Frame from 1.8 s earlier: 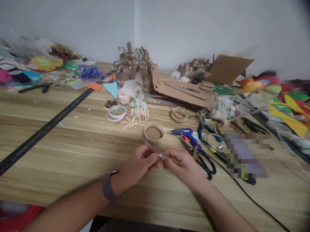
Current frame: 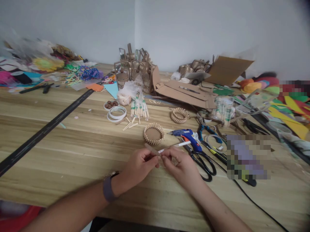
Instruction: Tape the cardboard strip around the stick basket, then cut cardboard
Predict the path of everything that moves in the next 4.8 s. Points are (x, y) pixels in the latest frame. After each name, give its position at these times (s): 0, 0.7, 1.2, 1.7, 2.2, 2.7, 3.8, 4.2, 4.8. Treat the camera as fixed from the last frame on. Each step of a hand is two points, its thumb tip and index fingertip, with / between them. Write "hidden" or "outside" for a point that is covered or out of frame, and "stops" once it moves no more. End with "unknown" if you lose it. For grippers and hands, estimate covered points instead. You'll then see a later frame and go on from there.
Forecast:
thin cardboard strip: (157, 153) (157, 153) (158, 153) (157, 152) (156, 152) (157, 152) (156, 143) (152, 145) (159, 154)
left hand: (159, 157)/(157, 166) (160, 157)/(158, 165) (160, 158)/(158, 165) (158, 155)/(156, 162) (158, 158)/(158, 165) (160, 156)/(157, 161) (151, 143)/(151, 146) (147, 151)/(158, 153) (157, 154)/(153, 159)
right hand: (164, 156)/(160, 161) (164, 156)/(161, 162) (164, 156)/(160, 162) (164, 156)/(162, 158) (164, 156)/(163, 162) (167, 158)/(166, 161) (170, 148)/(169, 150) (165, 153)/(168, 165) (162, 155)/(169, 167)

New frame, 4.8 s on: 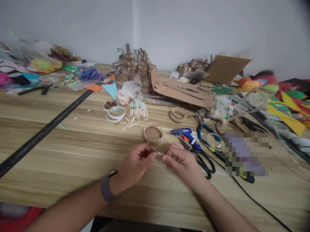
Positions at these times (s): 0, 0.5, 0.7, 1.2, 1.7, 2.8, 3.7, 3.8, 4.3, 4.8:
thin cardboard strip: (158, 153) (157, 152) (158, 152) (156, 152) (156, 152) (149, 143) (148, 139) (147, 140) (145, 147) (142, 154)
white tape backing piece: hidden hidden hidden hidden hidden hidden (165, 152) (163, 153) (160, 153) (157, 156)
left hand: (156, 153)/(153, 158) (154, 153)/(152, 158) (156, 155)/(154, 160) (156, 155)/(156, 160) (157, 156)/(154, 161) (151, 145)/(149, 148) (135, 130)/(133, 132) (134, 128)/(135, 130) (157, 154)/(157, 146) (153, 155)/(159, 150)
right hand: (161, 154)/(169, 166) (163, 153)/(160, 154) (164, 153)/(161, 155) (163, 154)/(161, 156) (165, 153)/(163, 158) (186, 136)/(182, 134) (166, 155)/(163, 158) (165, 155)/(164, 159) (163, 155)/(160, 160) (160, 157)/(158, 164)

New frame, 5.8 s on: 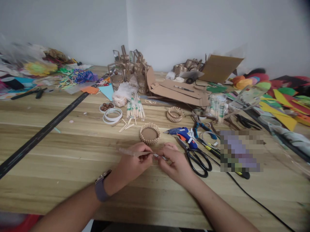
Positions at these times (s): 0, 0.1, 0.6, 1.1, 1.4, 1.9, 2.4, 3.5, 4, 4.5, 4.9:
thin cardboard strip: (138, 154) (138, 152) (136, 146) (139, 151) (140, 152) (139, 152) (140, 152) (138, 146) (139, 144) (144, 159) (144, 160)
white tape backing piece: (156, 155) (155, 155) (153, 151) hidden hidden hidden hidden (167, 142) (181, 131) (181, 133) (180, 136)
left hand: (148, 154)/(150, 157) (148, 154)/(150, 156) (146, 151)/(149, 153) (149, 155)/(152, 158) (150, 155)/(153, 158) (149, 155)/(153, 157) (149, 156)/(153, 158) (147, 149)/(148, 152) (145, 146)/(148, 147) (155, 166)/(159, 166) (156, 169)/(158, 172)
right hand: (159, 156)/(158, 163) (159, 155)/(159, 163) (161, 153)/(157, 153) (158, 154)/(155, 155) (159, 154)/(155, 155) (159, 154)/(155, 156) (159, 154)/(156, 157) (173, 139)/(172, 144) (186, 131)/(183, 130) (178, 134)/(174, 135) (154, 161)/(150, 163)

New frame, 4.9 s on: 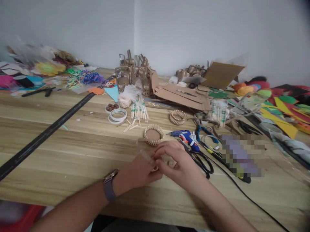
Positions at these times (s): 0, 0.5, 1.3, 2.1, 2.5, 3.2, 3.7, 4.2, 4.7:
thin cardboard strip: (149, 159) (166, 159) (168, 201) (175, 179) (166, 136) (156, 124) (156, 125) (156, 127) (155, 129)
left hand: (160, 168)/(162, 171) (164, 172)/(164, 172) (151, 152)/(157, 155) (146, 159)/(147, 164) (140, 137)/(137, 138) (138, 123)/(138, 123) (136, 126)/(137, 127) (136, 131)/(136, 132) (137, 137)/(139, 137)
right hand: (158, 160)/(155, 161) (179, 163)/(178, 170) (203, 198)/(213, 214) (216, 179)/(216, 188) (196, 141)/(195, 144) (177, 122)/(175, 124) (176, 125)/(176, 127) (178, 132)/(178, 134) (175, 143)/(173, 146)

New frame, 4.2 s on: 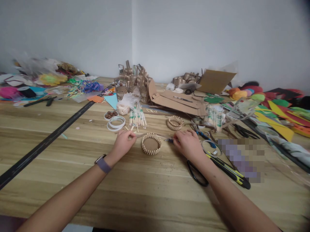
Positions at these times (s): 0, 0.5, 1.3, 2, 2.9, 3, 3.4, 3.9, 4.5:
thin cardboard strip: (154, 133) (153, 136) (152, 138) (152, 138) (164, 153) (164, 152) (166, 147) (167, 149) (160, 160)
round stick basket with cardboard base: (152, 144) (152, 144) (152, 144) (152, 144) (146, 155) (146, 155) (145, 157) (146, 158) (148, 157)
left hand: (134, 138)/(135, 139) (136, 144)/(137, 144) (139, 148)/(140, 150) (139, 148)/(140, 149) (142, 143)/(145, 145) (143, 143)/(145, 146) (144, 145)/(145, 149) (145, 145)/(146, 149) (143, 143)/(144, 147)
right hand: (176, 138)/(176, 140) (173, 149)/(171, 152) (164, 156)/(164, 160) (166, 156)/(166, 159) (185, 157)/(184, 160) (186, 156)/(185, 160) (188, 149)/(188, 152) (190, 155)/(190, 159) (173, 180)/(171, 186)

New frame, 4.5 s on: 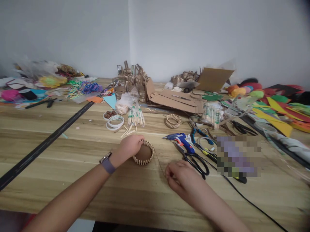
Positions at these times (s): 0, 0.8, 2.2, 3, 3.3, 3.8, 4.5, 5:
thin cardboard strip: (158, 157) (153, 165) (153, 168) (160, 158) (161, 156) (161, 156) (160, 157) (157, 149)
round stick basket with cardboard base: (143, 152) (144, 154) (145, 156) (148, 157) (148, 157) (148, 158) (151, 160) (152, 162)
left hand: (141, 141)/(142, 145) (135, 145)/(139, 143) (147, 144)/(147, 149) (148, 148)/(150, 146) (146, 146)/(147, 149) (146, 146)/(148, 149) (143, 148)/(145, 151) (150, 148)/(149, 153)
right hand: (170, 175)/(168, 181) (157, 165)/(156, 169) (158, 165)/(157, 169) (166, 149)/(165, 153) (167, 145)/(167, 149) (168, 148)/(168, 153) (162, 153)/(162, 157) (159, 148)/(158, 152)

